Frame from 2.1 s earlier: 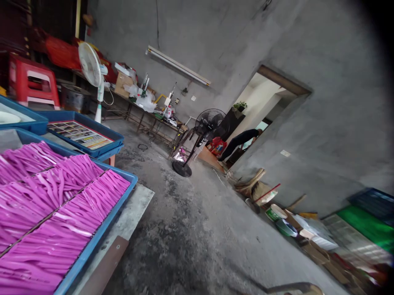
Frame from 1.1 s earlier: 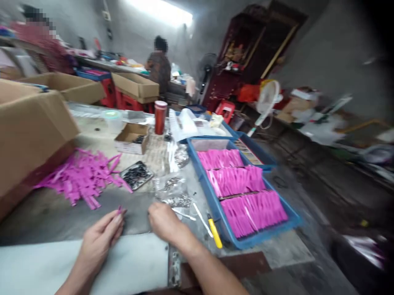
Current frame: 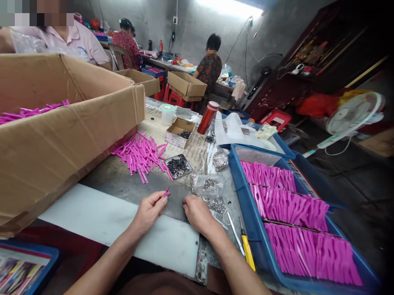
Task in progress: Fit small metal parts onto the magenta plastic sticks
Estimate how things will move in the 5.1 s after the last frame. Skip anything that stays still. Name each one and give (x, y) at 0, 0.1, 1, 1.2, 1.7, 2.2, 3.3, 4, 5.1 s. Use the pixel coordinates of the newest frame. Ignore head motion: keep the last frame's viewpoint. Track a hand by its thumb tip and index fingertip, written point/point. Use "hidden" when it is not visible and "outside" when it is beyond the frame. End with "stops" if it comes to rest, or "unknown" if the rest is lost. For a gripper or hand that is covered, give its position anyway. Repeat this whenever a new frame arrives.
magenta plastic stick: (166, 193) (167, 193) (178, 201) (182, 202) (183, 202) (182, 203) stops
left hand: (167, 198)/(171, 195) (167, 199)/(172, 197) (174, 209)/(180, 198) (179, 212)/(184, 200) (178, 212)/(185, 201) (178, 214)/(185, 203) (179, 214)/(184, 203) (180, 214)/(186, 203) (181, 216)/(186, 204)

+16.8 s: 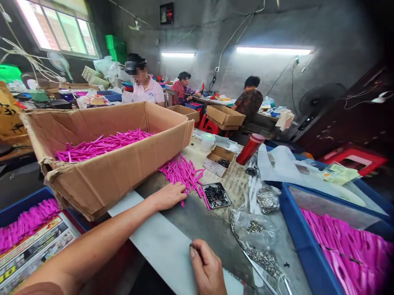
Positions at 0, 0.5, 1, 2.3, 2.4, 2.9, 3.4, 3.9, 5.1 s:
magenta plastic stick: (182, 202) (192, 207) (206, 233) (199, 214) stops
left hand: (184, 199)/(182, 201) (190, 205)/(188, 208) (200, 233)/(204, 239) (197, 218)/(200, 220) stops
right hand: (194, 250)/(190, 252) (197, 246)/(194, 249) (209, 237)/(208, 230) (223, 201)/(219, 201) (222, 201)/(219, 203) (221, 203)/(217, 205) (223, 200)/(221, 203) (221, 198)/(223, 200) (205, 209)/(206, 212)

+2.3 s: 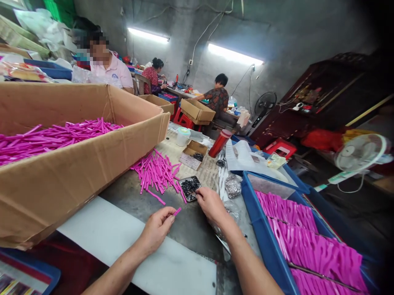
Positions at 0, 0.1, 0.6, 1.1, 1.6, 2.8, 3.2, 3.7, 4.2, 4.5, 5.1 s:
right hand: (198, 195)/(195, 196) (198, 195)/(194, 197) (197, 197)/(193, 198) (198, 194)/(197, 197) (197, 192)/(198, 194) (183, 207)/(184, 209) (182, 207)/(182, 207) (182, 208)/(181, 207) (182, 209)/(181, 208) (181, 210)/(180, 209) (180, 211)/(181, 212)

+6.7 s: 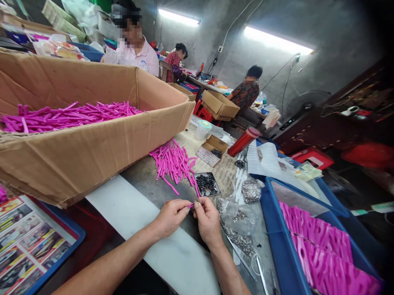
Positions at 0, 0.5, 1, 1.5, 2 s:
left hand: (189, 208)/(194, 214) (189, 209)/(195, 211) (189, 209)/(195, 212) (190, 208)/(195, 214) (190, 208)/(193, 204)

